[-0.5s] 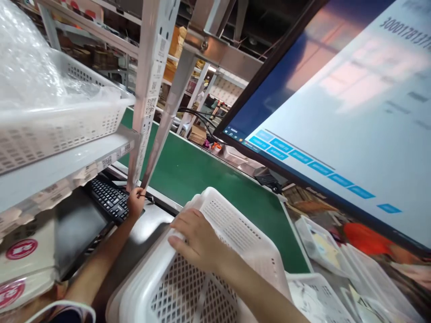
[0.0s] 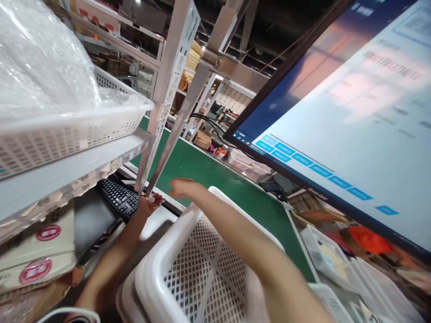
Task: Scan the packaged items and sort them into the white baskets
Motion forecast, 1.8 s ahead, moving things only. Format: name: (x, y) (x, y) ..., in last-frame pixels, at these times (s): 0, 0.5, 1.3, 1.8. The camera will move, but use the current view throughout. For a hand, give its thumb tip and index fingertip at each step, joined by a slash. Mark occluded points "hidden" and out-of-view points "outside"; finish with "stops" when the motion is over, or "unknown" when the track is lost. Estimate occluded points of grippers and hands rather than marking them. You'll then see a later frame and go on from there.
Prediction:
thin black cable: (153, 197) (159, 181) (161, 176) (159, 179)
right hand: (170, 196)/(172, 194) (163, 190)/(165, 195) (166, 183)/(164, 185) (166, 189)/(166, 193)

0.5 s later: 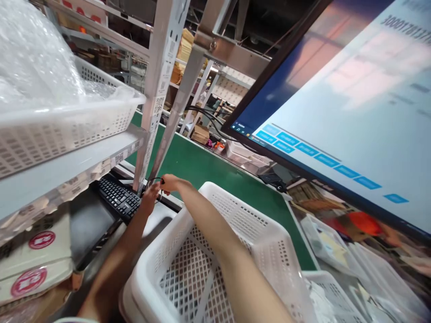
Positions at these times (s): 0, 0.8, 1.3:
right hand: (162, 189)/(164, 194) (165, 181)/(163, 183) (165, 187)/(165, 191)

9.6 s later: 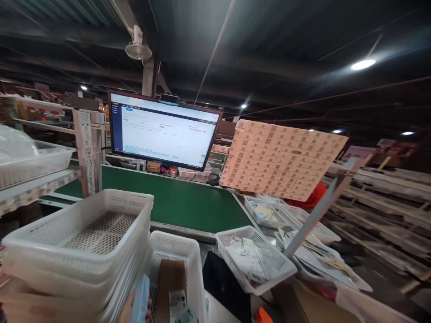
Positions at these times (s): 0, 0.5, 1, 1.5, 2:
gray handheld barcode scanner: hidden (203, 316) (183, 272) (203, 261) (196, 266)
small light blue box: hidden (164, 254) (162, 236) (173, 236) (167, 241)

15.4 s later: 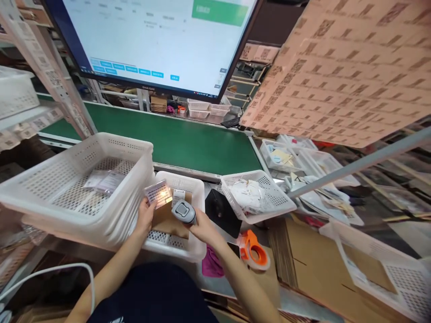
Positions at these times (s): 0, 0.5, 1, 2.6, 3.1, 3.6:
gray handheld barcode scanner: (184, 213) (197, 222) (194, 216) (190, 236) (193, 234) (181, 209)
clear purple eyelash pack: (159, 194) (180, 206) (180, 206) (180, 206) (180, 206) hidden
clear purple eyelash pack: (111, 182) (111, 182) (116, 167) (158, 203) (166, 223) (166, 223)
clear purple eyelash pack: (96, 180) (96, 180) (96, 180) (96, 180) (112, 166) (132, 150)
left hand: (158, 198)/(154, 195) (137, 208)/(149, 203) (114, 161)/(113, 161) (158, 197)/(160, 197) unknown
right hand: (184, 224)/(184, 213) (199, 233)/(196, 225) (195, 227)/(195, 221) (205, 252)/(195, 241) (204, 247)/(194, 239) (188, 222)/(182, 212)

